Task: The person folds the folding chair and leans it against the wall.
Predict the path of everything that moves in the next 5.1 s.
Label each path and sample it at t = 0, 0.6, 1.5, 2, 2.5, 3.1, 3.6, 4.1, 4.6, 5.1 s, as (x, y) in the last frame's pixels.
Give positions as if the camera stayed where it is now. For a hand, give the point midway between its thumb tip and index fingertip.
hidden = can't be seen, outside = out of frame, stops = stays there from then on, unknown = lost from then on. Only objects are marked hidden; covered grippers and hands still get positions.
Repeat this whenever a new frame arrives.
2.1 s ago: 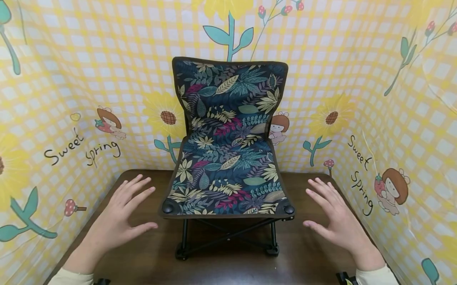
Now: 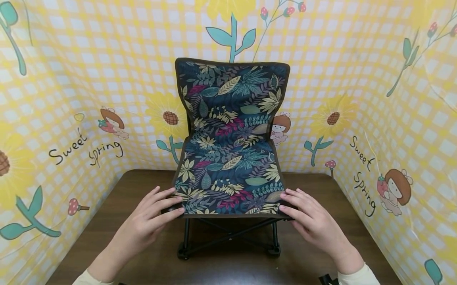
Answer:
right hand: (277, 211) (275, 214) (275, 216) (275, 216) (273, 215) (272, 213) (270, 211) (269, 209) stops

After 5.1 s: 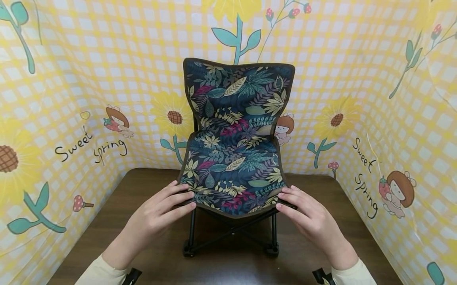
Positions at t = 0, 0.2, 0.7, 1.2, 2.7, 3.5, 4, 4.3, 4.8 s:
left hand: (182, 206) (182, 205) (183, 203) (183, 202) (188, 200) (194, 196) (195, 194) stops

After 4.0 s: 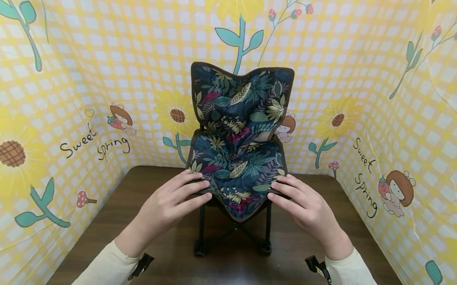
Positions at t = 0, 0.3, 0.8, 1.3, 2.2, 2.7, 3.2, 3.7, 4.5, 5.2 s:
left hand: (198, 195) (198, 193) (199, 192) (199, 191) (202, 189) (205, 186) (205, 185) (207, 184) (207, 181) (210, 180)
right hand: (267, 195) (265, 192) (264, 191) (261, 190) (257, 190) (258, 187) (255, 188) (254, 185) (247, 184) (244, 181)

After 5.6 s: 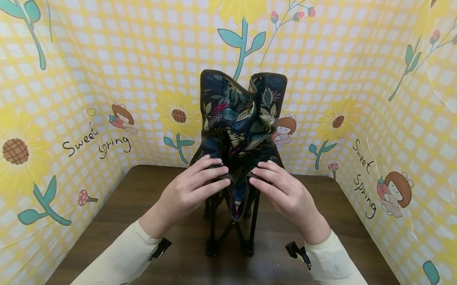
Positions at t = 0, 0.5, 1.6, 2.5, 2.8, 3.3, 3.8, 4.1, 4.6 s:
left hand: (216, 181) (219, 180) (222, 176) (226, 175) (226, 175) (223, 175) stops
right hand: (248, 181) (246, 180) (242, 176) stops

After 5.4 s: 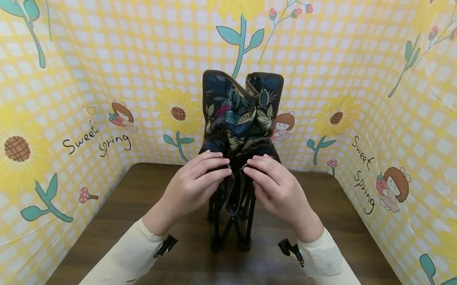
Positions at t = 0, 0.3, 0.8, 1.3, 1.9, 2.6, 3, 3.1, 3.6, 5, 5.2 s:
left hand: (220, 174) (218, 173) (209, 171) (196, 171) (188, 179) (187, 194) (191, 201) (192, 203) (197, 209) (208, 217) (209, 218)
right hand: (242, 174) (243, 174) (251, 173) (265, 173) (279, 178) (279, 190) (273, 196) (271, 198) (262, 204) (244, 217) (244, 217)

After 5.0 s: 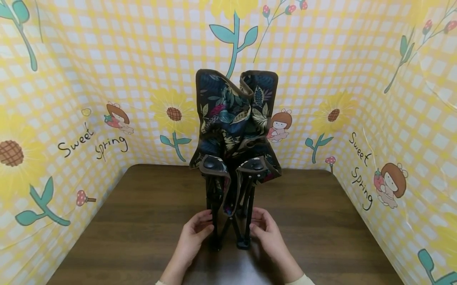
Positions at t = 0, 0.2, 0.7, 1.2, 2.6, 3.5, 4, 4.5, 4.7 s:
leaf-print folding chair: (234, 146) (235, 145) (234, 145) (234, 144) (235, 140) (235, 135) (236, 133) stops
left hand: (206, 217) (206, 218) (208, 217) (208, 217) (209, 209) (210, 203) (210, 200) stops
right hand: (242, 216) (242, 217) (242, 218) (242, 217) (241, 209) (240, 204) (240, 201) stops

